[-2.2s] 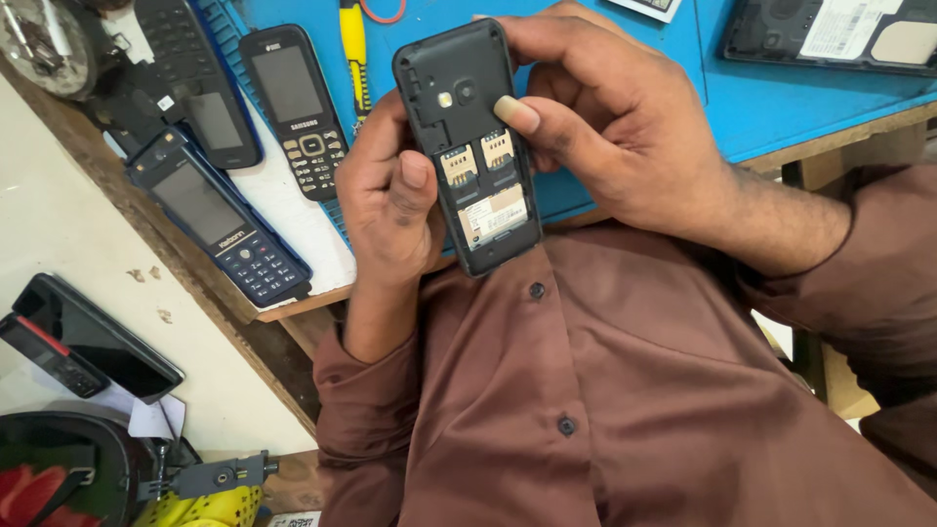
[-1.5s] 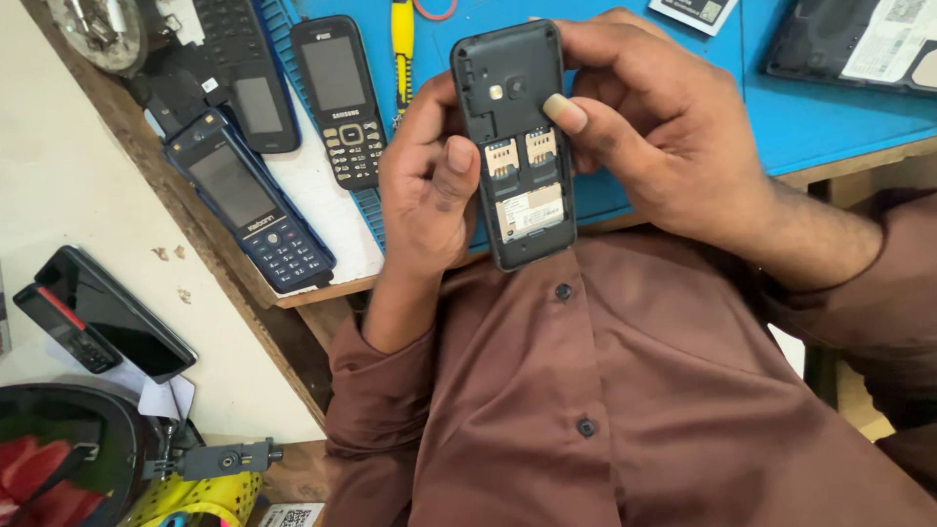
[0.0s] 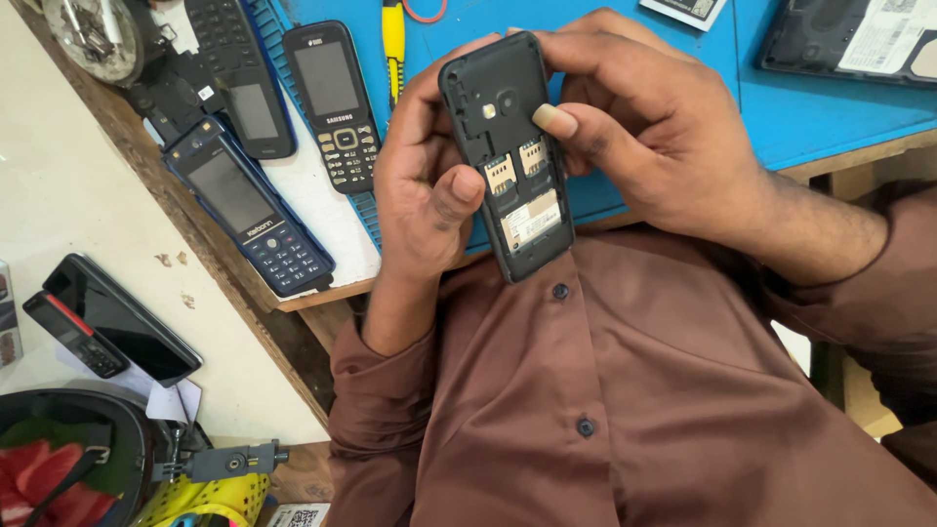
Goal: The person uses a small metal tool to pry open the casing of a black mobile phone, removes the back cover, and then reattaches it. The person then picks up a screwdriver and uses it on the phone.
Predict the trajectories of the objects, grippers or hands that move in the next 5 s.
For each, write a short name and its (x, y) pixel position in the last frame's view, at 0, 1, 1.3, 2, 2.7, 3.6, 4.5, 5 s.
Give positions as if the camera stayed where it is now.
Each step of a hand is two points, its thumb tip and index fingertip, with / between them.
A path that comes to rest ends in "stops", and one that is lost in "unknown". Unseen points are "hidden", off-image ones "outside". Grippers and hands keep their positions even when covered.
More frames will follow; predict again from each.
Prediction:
black keypad phone: (508, 155) (506, 164) (505, 162) (506, 152) (508, 150) (517, 151) (531, 166) (531, 167)
left hand: (461, 188)/(474, 68) (493, 202)/(471, 35) (486, 196)/(482, 45) (475, 203)/(494, 52) (461, 193)/(496, 66) (490, 208)/(494, 54) (554, 240)/(501, 66) (555, 236)/(500, 67)
right hand: (553, 119)/(532, 58) (545, 132)/(521, 58) (547, 133)/(521, 51) (551, 135)/(529, 46) (555, 129)/(535, 43) (554, 147)/(534, 41) (555, 215)/(514, 78) (555, 219)/(514, 83)

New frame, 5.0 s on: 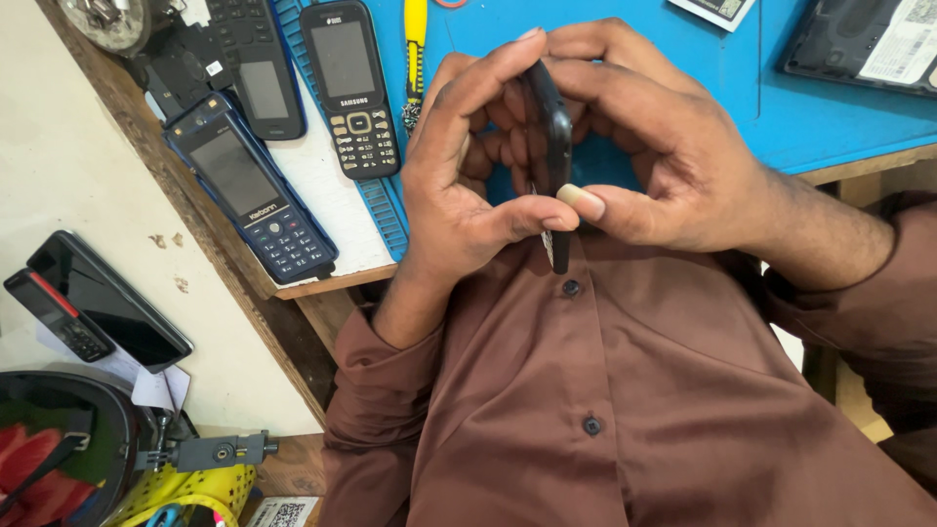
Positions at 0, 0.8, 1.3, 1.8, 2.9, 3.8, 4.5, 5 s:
black keypad phone: (550, 158) (554, 157) (575, 129) (579, 126) (404, 208) (441, 158) (452, 156) (471, 140)
Samsung phone battery: (713, 10) (713, 10) (713, 10) (713, 10) (713, 10) (677, 34) (580, 160) (498, 180)
left hand: (572, 227)/(522, 57) (576, 219)/(517, 53) (556, 139)/(519, 63) (555, 150)/(537, 102) (289, 138)/(434, 79) (318, 111)/(454, 26) (364, 109)/(476, 37) (449, 121)/(507, 63)
right hand: (574, 210)/(536, 73) (580, 206)/(537, 76) (582, 121)/(544, 55) (613, 126)/(545, 91) outside (669, 77)/outside (629, 146)/(618, 64) (561, 161)/(568, 135)

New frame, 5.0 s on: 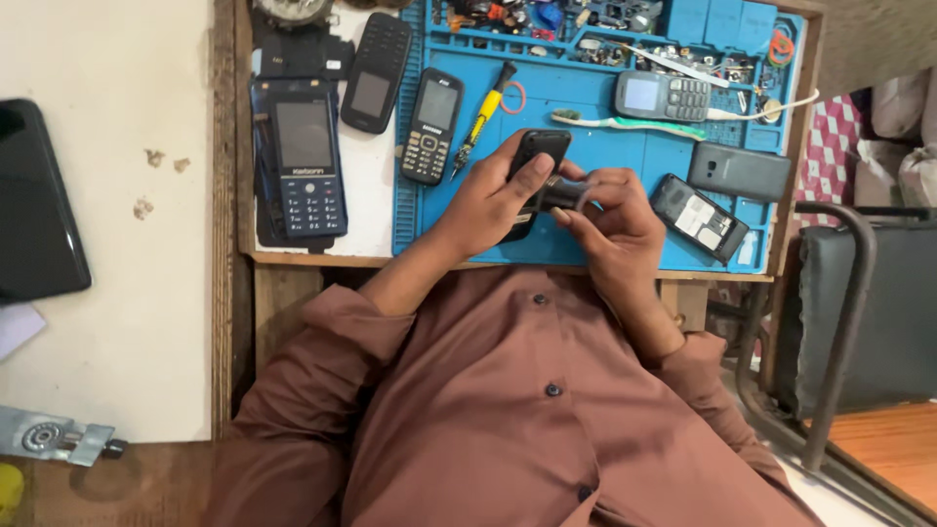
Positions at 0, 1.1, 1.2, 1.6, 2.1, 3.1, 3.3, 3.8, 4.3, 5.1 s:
Samsung phone battery: (564, 193) (556, 211) (544, 205) (578, 208) (555, 203) (554, 201) (564, 204) (559, 197) (555, 203) (527, 214)
black phone back cover: (739, 173) (739, 173) (739, 173) (739, 173) (739, 173) (739, 173) (739, 173) (739, 173) (756, 180) (610, 190)
left hand: (544, 157)/(563, 152) (532, 151)/(561, 116) (531, 150)/(559, 113) (525, 156)/(558, 104) (534, 160)/(553, 107) (531, 133)/(567, 114) (527, 124)/(572, 118) (520, 125)/(560, 111) (561, 195)/(561, 121) (511, 141)/(552, 128)
right hand: (564, 216)/(582, 196) (545, 213)/(557, 195) (533, 219)/(548, 194) (558, 205)/(571, 189) (532, 236)/(551, 181) (536, 230)/(570, 174) (535, 226)/(606, 155) (567, 203)/(610, 150) (753, 182)/(800, 142) (633, 198)/(631, 174)

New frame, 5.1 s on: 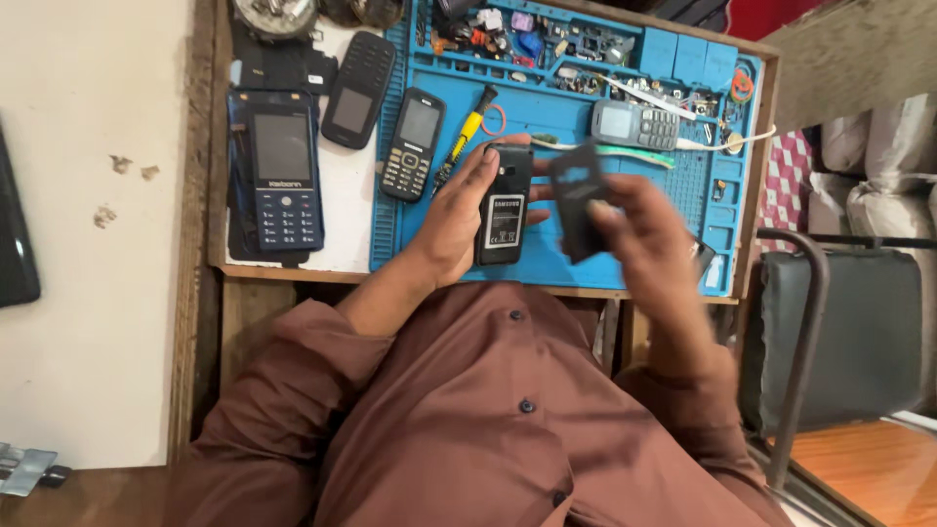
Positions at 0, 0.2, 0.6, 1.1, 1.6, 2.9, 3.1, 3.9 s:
black keypad phone: (504, 205) (497, 205) (505, 199) (501, 194) (513, 197) (543, 224) (551, 235) (541, 195)
black phone back cover: (581, 202) (526, 199) (509, 198) (496, 195) (500, 198) (523, 222) (528, 234) (513, 195)
left hand: (489, 150)/(528, 140) (480, 149)/(527, 139) (521, 177)/(530, 140) (516, 170)/(527, 128) (528, 170)/(546, 140) (546, 241)/(566, 214) (546, 257)/(559, 225) (542, 206)/(554, 172)
right hand: (604, 209)/(602, 186) (531, 200)/(544, 175) (520, 202)/(535, 185) (516, 245)/(528, 181) (517, 246)/(520, 210) (570, 253)/(592, 182) (565, 253)/(573, 207) (547, 218)/(552, 189)

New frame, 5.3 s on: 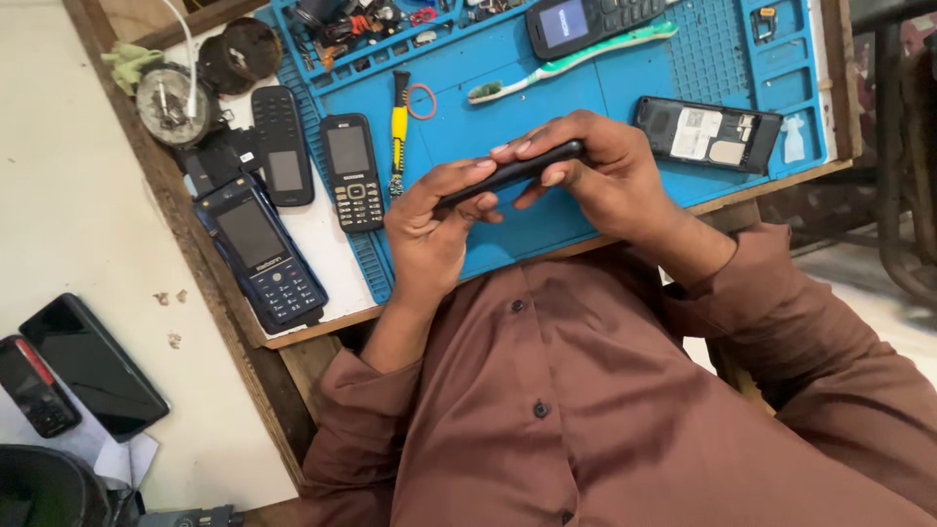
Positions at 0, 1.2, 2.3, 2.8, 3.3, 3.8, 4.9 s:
black keypad phone: (509, 174) (484, 170) (499, 197) (508, 169) (503, 157) (495, 149) (483, 170)
black phone back cover: (509, 170) (483, 168) (499, 193) (507, 165) (502, 155) (495, 149) (483, 172)
left hand: (487, 193)/(484, 167) (458, 202)/(448, 147) (504, 224)/(492, 194) (469, 204)/(462, 172) (467, 196)/(457, 159) (477, 181)/(422, 104) (444, 180)/(448, 157)
right hand: (548, 168)/(527, 151) (514, 198)/(507, 162) (509, 208)/(511, 182) (520, 183)/(524, 159) (512, 188)/(515, 158) (511, 169)/(526, 79) (504, 166)/(498, 143)

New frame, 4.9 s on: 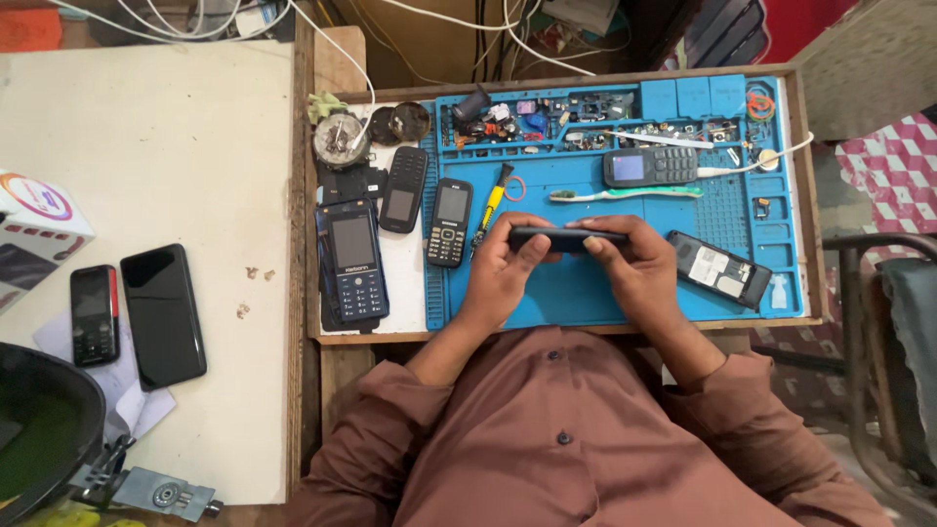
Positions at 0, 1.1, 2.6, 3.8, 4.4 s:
black keypad phone: (568, 240) (551, 244) (577, 212) (575, 218) (570, 218)
black phone back cover: (568, 242) (552, 241) hidden (575, 218) (570, 218)
left hand: (539, 239)/(542, 227) (551, 248)/(529, 210) (552, 217)/(542, 185) (544, 204)/(549, 170) (539, 204)/(541, 178)
right hand: (587, 239)/(585, 224) (596, 245)/(587, 238) (630, 215)/(632, 183) (587, 271)/(583, 250) (585, 246)/(597, 199)

